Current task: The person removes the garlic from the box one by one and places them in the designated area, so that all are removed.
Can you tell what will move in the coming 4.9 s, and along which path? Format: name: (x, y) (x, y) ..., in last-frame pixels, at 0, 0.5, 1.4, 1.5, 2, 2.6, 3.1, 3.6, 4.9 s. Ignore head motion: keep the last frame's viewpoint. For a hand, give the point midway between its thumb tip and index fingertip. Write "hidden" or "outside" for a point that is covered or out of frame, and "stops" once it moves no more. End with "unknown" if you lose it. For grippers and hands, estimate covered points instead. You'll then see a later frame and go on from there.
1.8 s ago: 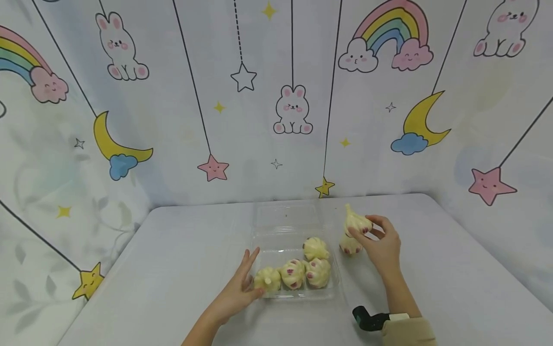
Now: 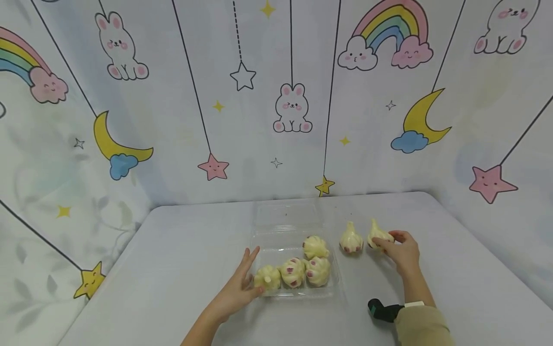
right hand: (386, 238) (384, 239) (385, 238) (384, 237) (383, 235) (391, 232) (386, 225) (372, 225) (330, 229)

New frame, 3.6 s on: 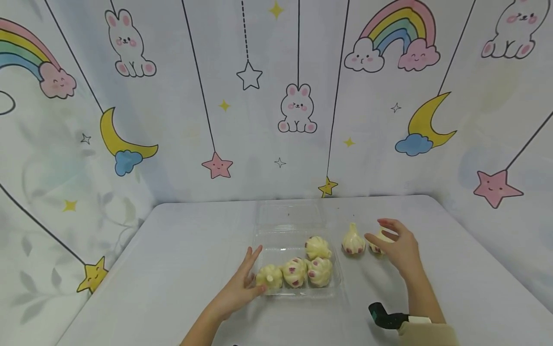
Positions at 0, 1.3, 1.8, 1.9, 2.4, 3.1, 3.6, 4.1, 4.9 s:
right hand: (376, 227) (333, 230) (322, 235) (322, 236) (316, 240) (313, 242) (308, 247) (308, 249) (307, 241)

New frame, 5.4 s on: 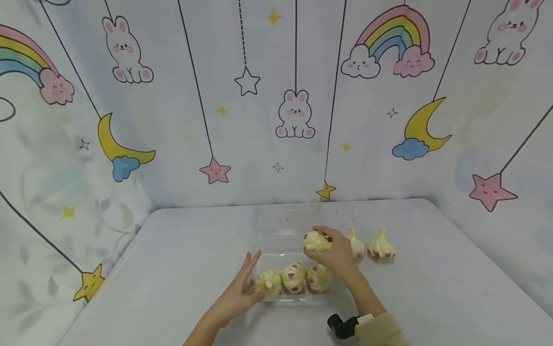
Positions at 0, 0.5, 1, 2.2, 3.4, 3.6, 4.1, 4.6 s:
garlic bulb: (317, 242) (326, 241) (335, 239) (374, 235) (413, 235) (415, 238) (415, 241) (411, 246)
right hand: (312, 240) (321, 239) (332, 238) (374, 233) (414, 232) (415, 234) (416, 239) (412, 243)

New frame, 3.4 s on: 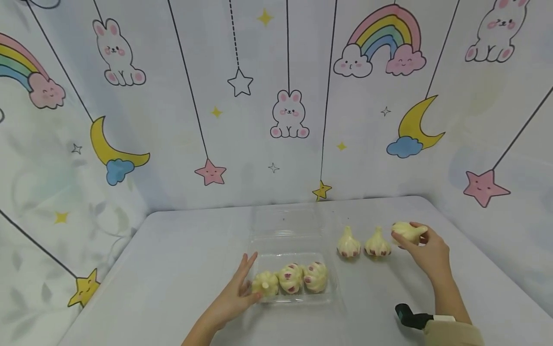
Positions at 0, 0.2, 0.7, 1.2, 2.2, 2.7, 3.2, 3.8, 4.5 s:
garlic bulb: (407, 233) (409, 235) (409, 238) (406, 243) (403, 238) (406, 243) stops
right hand: (408, 229) (409, 231) (410, 236) (407, 240) (408, 238) (411, 243) (416, 242) (415, 232) (393, 234)

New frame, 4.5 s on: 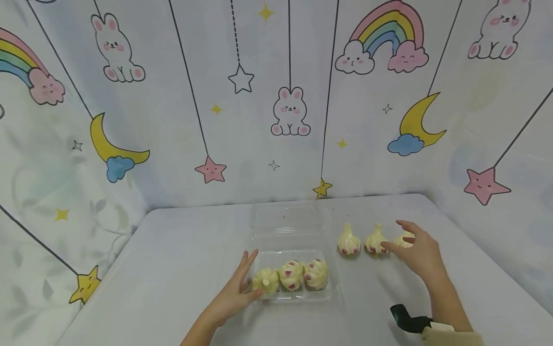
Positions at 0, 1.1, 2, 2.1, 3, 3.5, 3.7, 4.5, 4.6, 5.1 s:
garlic bulb: (291, 275) (291, 275) (291, 275) (291, 275) (291, 275) (291, 275) (286, 275) (294, 262) stops
right hand: (393, 232) (331, 235) (301, 250) (297, 251) (276, 267) (271, 274) (267, 278) (259, 285) stops

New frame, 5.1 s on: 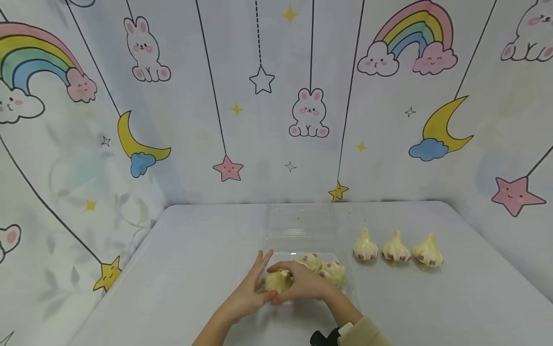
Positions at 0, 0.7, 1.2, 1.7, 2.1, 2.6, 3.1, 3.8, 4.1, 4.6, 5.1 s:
garlic bulb: (277, 282) (280, 275) (283, 271) (292, 266) (304, 266) (318, 264) (331, 264) (351, 263) (358, 260) (365, 257) (371, 256)
right hand: (271, 287) (275, 279) (281, 273) (288, 269) (301, 268) (317, 266) (329, 266) (351, 265) (357, 262) (366, 259) (371, 257)

